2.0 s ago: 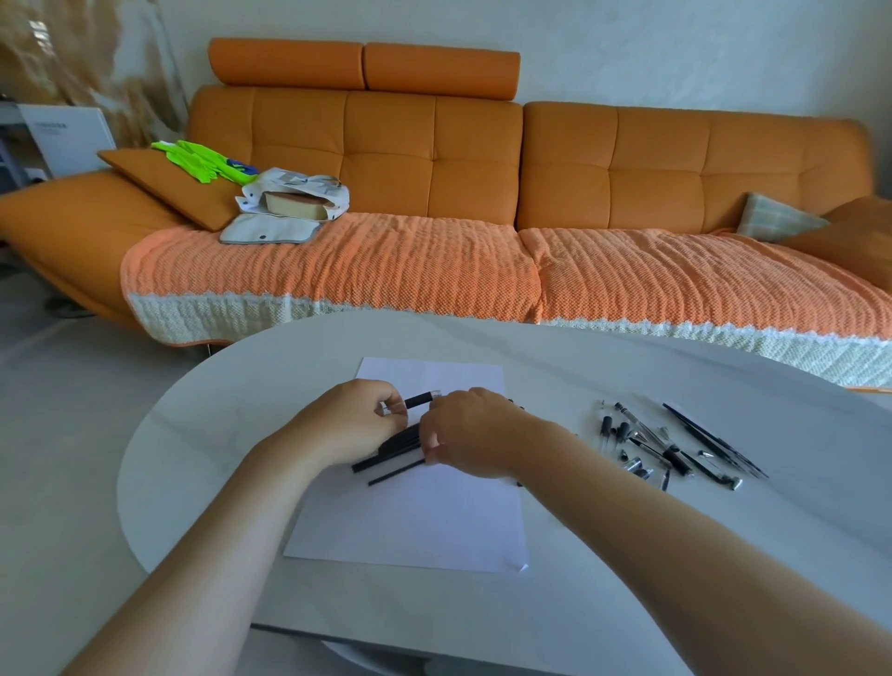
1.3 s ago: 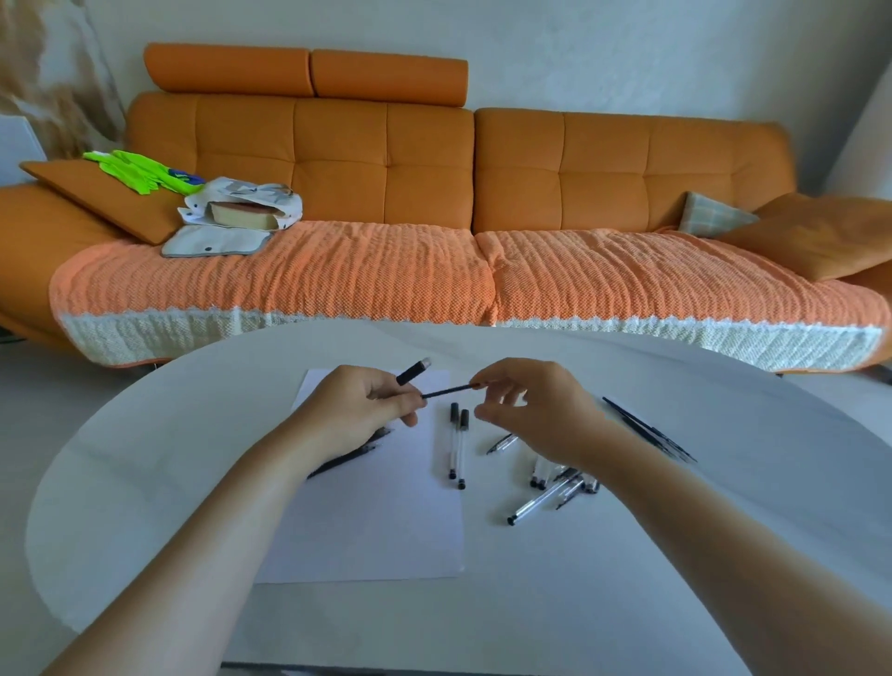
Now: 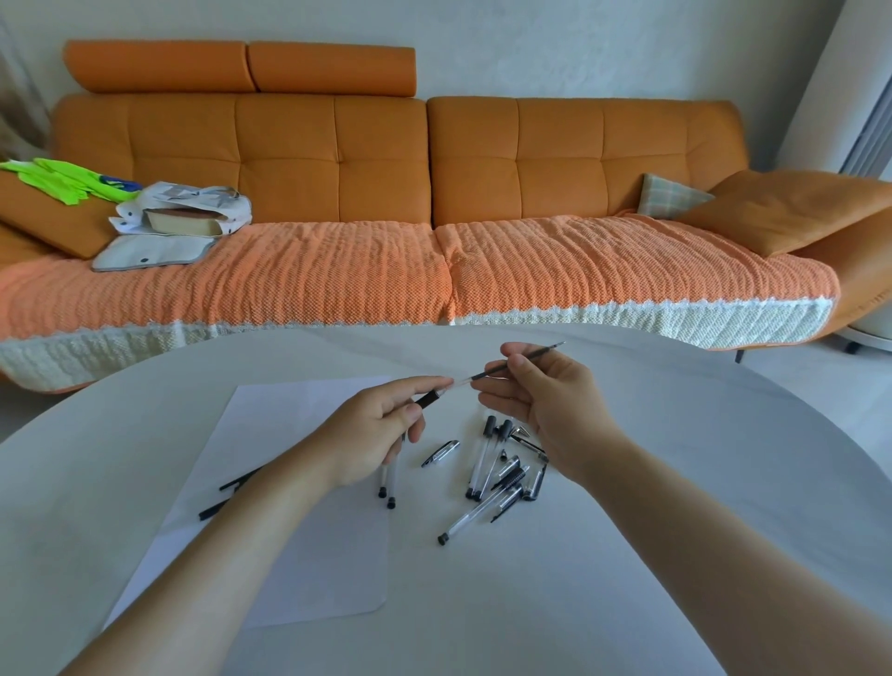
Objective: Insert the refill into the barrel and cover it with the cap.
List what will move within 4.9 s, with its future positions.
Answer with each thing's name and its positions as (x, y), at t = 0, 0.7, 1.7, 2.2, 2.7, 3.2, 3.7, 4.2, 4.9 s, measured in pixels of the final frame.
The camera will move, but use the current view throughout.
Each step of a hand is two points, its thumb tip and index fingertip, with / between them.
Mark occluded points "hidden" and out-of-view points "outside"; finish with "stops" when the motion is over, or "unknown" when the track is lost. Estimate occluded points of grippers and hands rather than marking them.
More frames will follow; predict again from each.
clear pen barrel with black grip: (415, 407) (417, 415) (435, 410) (421, 435) (421, 427) (419, 423) (415, 425) (408, 431) (405, 423)
thin black ink refill: (513, 362) (489, 373) (467, 390) (449, 427) (454, 416) (455, 414) hidden hidden hidden
small metal pen tip: hidden hidden hidden (487, 463) (476, 429) (469, 411) (452, 420) (443, 426) (450, 421)
left hand: (410, 403)/(451, 378) (413, 412)/(452, 394) (457, 395)/(469, 415) (447, 425)/(447, 439) (450, 416)/(452, 427) (452, 415)/(455, 422) (430, 418)/(447, 437) (436, 426)/(447, 445) (437, 429)/(448, 422)
right hand: (514, 359)/(500, 355) (488, 376)/(474, 367) (501, 443)/(512, 445) (494, 445)/(491, 452) (478, 419)/(481, 422) (472, 415)/(471, 407) (454, 414)/(458, 416) (445, 424)/(462, 431) (456, 415)/(469, 446)

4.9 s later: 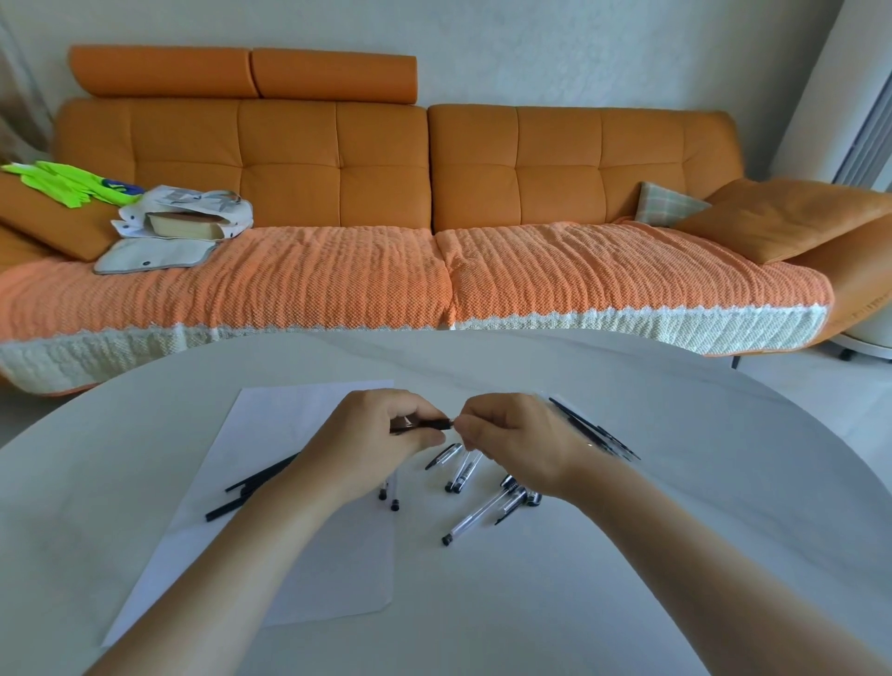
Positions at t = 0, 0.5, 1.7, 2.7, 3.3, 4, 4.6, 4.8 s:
clear pen barrel with black grip: (410, 425) (408, 419) (364, 406) (373, 413) (372, 385) (387, 400) (399, 401) (399, 401)
small metal pen tip: (454, 424) (454, 416) (413, 400) (375, 354) (338, 378) (353, 401) hidden hidden
left hand: (441, 432)/(452, 424) (435, 421)/(449, 425) (388, 400)/(393, 400) (381, 382)/(386, 389) (320, 408)/(323, 402) (315, 424)/(328, 415) (275, 489)/(267, 486) (274, 481)/(271, 484)
right hand: (460, 418)/(472, 448) (460, 408)/(465, 437) (418, 417)/(418, 388) (392, 416)/(386, 421) (394, 377)/(385, 380) (407, 393)/(384, 384) (312, 454)/(298, 461) (285, 477)/(280, 473)

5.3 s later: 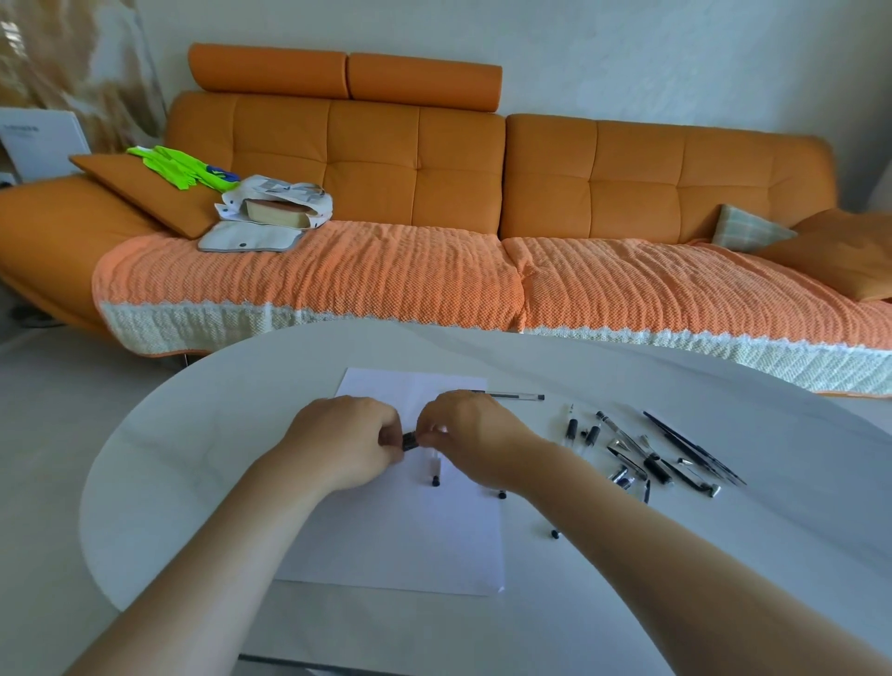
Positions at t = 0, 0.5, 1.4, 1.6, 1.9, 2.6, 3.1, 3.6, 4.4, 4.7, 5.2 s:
clear pen barrel with black grip: (435, 467) (435, 467) (506, 411) (548, 392) (545, 395) (554, 391) (623, 413) (610, 398) (569, 402) (575, 417) (575, 427)
thin black ink refill: (410, 440) (486, 423) (548, 417) (556, 401) (564, 395) (565, 399) (616, 412) (581, 388) (547, 402) (562, 420) hidden
small metal pen tip: hidden hidden hidden hidden hidden hidden hidden hidden (611, 416) (580, 418) (561, 431)
left hand: (403, 440)/(397, 441) (462, 391)/(463, 412) (467, 408)/(472, 401) (511, 397)/(527, 395) (502, 400)/(524, 399) (516, 390)/(534, 400) (590, 412)/(596, 424) (572, 391)/(580, 411) (547, 403)/(551, 420) (552, 423)/(561, 430) (559, 435)/(562, 449)
right hand: (423, 430)/(419, 436) (521, 411)/(496, 408) (583, 414)/(561, 413) (591, 401)/(568, 400) (603, 398)/(580, 396) (610, 400)/(588, 399) (618, 414)/(609, 395) (619, 413)/(609, 387) (616, 415)/(611, 415) (581, 420)/(578, 414) (571, 429)/(567, 428)

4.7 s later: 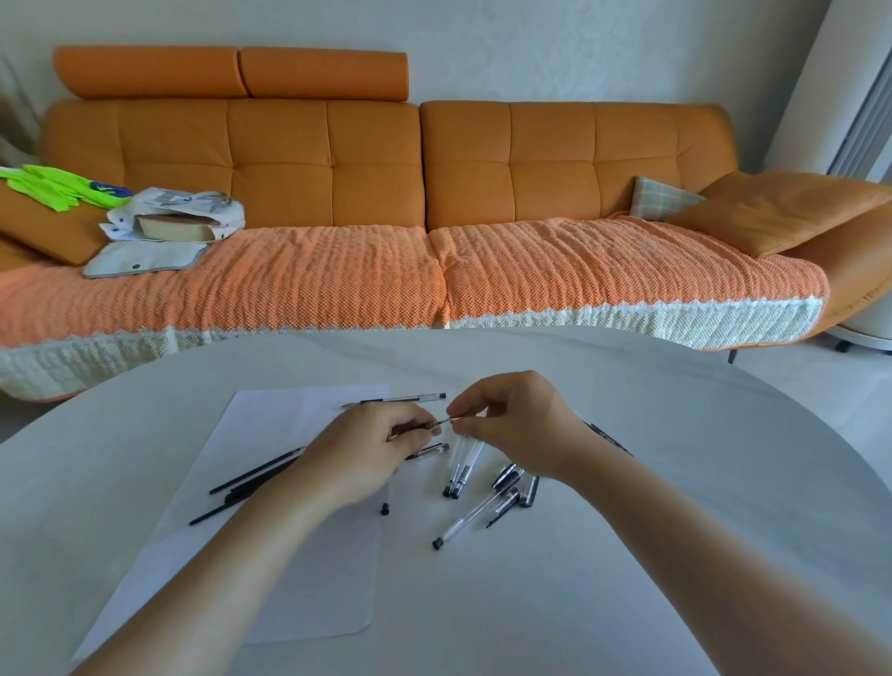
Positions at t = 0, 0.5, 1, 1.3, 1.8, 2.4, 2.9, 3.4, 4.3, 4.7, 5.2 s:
clear pen barrel with black grip: (404, 431) (404, 442) (405, 440) (404, 438) (406, 437) (398, 427) (371, 406) (342, 432) (363, 419) (402, 380) (421, 401)
small metal pen tip: (456, 418) (437, 436) (442, 441) (443, 437) (448, 434) (440, 421) (414, 402) (381, 434) (411, 417) (443, 377) (456, 400)
clear pen cap with black clip: (429, 450) (429, 450) (429, 450) (429, 450) (429, 450) (429, 450) (429, 450) (417, 452) (432, 410) (452, 373) (470, 382)
left hand: (430, 428)/(440, 434) (436, 440)/(438, 454) (434, 445)/(445, 452) (434, 439)/(435, 460) (438, 447)/(448, 435) (418, 432)/(430, 420) (392, 411)/(404, 401) (362, 432)/(367, 433) (387, 421)/(397, 419) (420, 382)/(426, 379) (433, 401)/(435, 391)
right hand: (458, 420)/(452, 415) (446, 432)/(443, 431) (444, 426)/(456, 457) (444, 429)/(458, 449) (448, 415)/(465, 461) (443, 416)/(456, 449) (424, 392)/(418, 421) (420, 444)/(415, 440) (423, 408)/(413, 411) (450, 371)/(442, 373) (470, 381)/(462, 379)

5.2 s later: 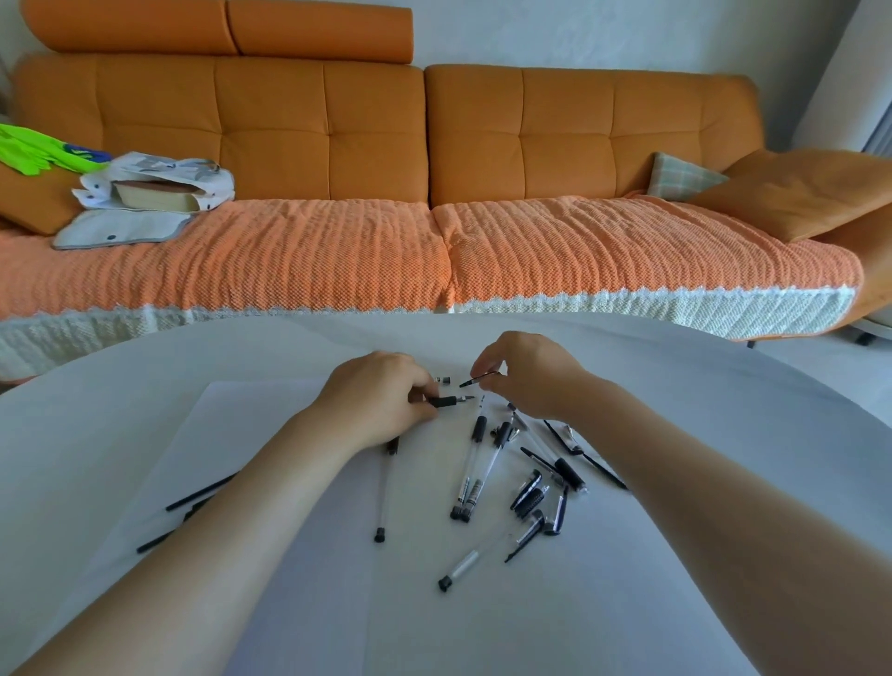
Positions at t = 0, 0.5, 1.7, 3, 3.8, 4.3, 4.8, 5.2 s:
clear pen barrel with black grip: (443, 381) (443, 381) (443, 381) (445, 399) (433, 376) (436, 377) (441, 364) (470, 378)
clear pen barrel with black grip: (425, 400) (410, 393) (441, 353) (451, 387) stops
small metal pen tip: (466, 399) (448, 390) hidden hidden hidden hidden hidden hidden
clear pen cap with black clip: (481, 376) (478, 381) (485, 351) (502, 381) stops
clear pen cap with black clip: hidden hidden hidden hidden (514, 381) (496, 376) (477, 365) (507, 370)
left hand: (439, 399)/(441, 386) (417, 392)/(419, 393) (409, 348)/(415, 335) (426, 366)/(434, 376) (409, 361)/(394, 357) (415, 361)/(402, 361) (420, 345)/(425, 376) (421, 370)/(428, 338)
right hand: (481, 375)/(472, 373) (489, 372)/(476, 376) (493, 342)/(493, 352) (561, 437)/(559, 442) (517, 380)/(502, 382) (500, 367)/(492, 360) (492, 354)/(456, 360) (504, 366)/(486, 363)

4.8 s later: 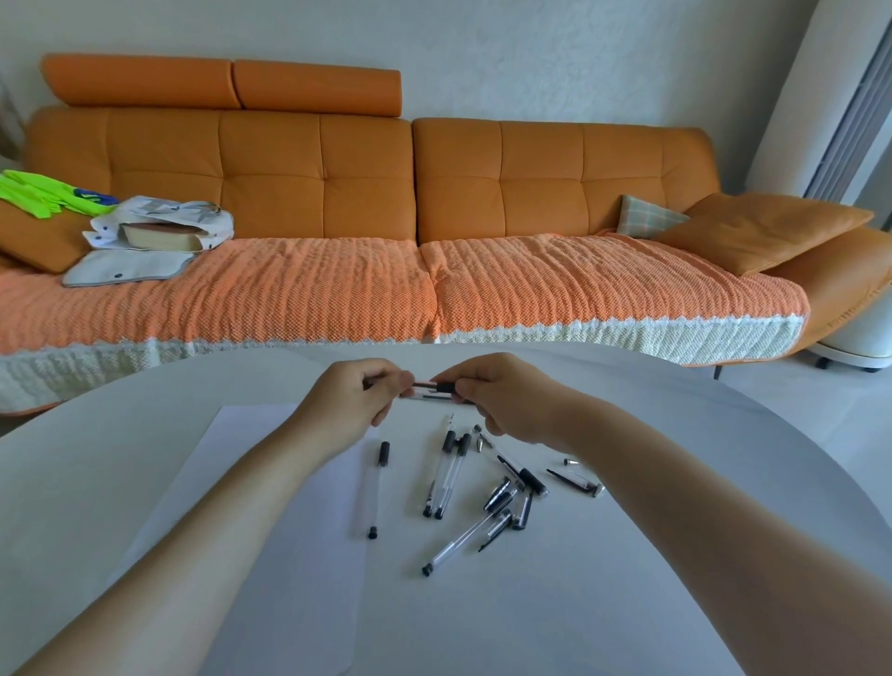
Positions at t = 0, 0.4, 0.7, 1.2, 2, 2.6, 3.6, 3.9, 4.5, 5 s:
clear pen barrel with black grip: (422, 385) (449, 398) (442, 395) stops
clear pen cap with black clip: (453, 386) (482, 392) (476, 395) stops
thin black ink refill: hidden hidden hidden hidden (273, 479) (292, 474) (466, 423) (486, 389) (493, 390) (487, 380)
clear pen barrel with black grip: (378, 489) (378, 489) (378, 489) (378, 489) (378, 489) (378, 489) (375, 487) (412, 420) (418, 426) (427, 425)
left hand: (407, 371)/(411, 396) (408, 393)/(414, 365) (409, 405)/(424, 387) (395, 394)/(407, 371) (252, 505)/(257, 503) (282, 476)/(281, 482) (394, 460)/(380, 461) (418, 420)/(433, 410) (430, 424)/(453, 419) (439, 419)/(464, 419)
right hand: (467, 377)/(437, 383) (479, 388)/(464, 386) (462, 404)/(454, 399) (463, 396)/(451, 374) (291, 491)/(275, 481) (325, 453)/(323, 453) (482, 394)/(473, 396) (500, 375)/(489, 372) (519, 370)/(508, 367) (506, 366)/(494, 357)

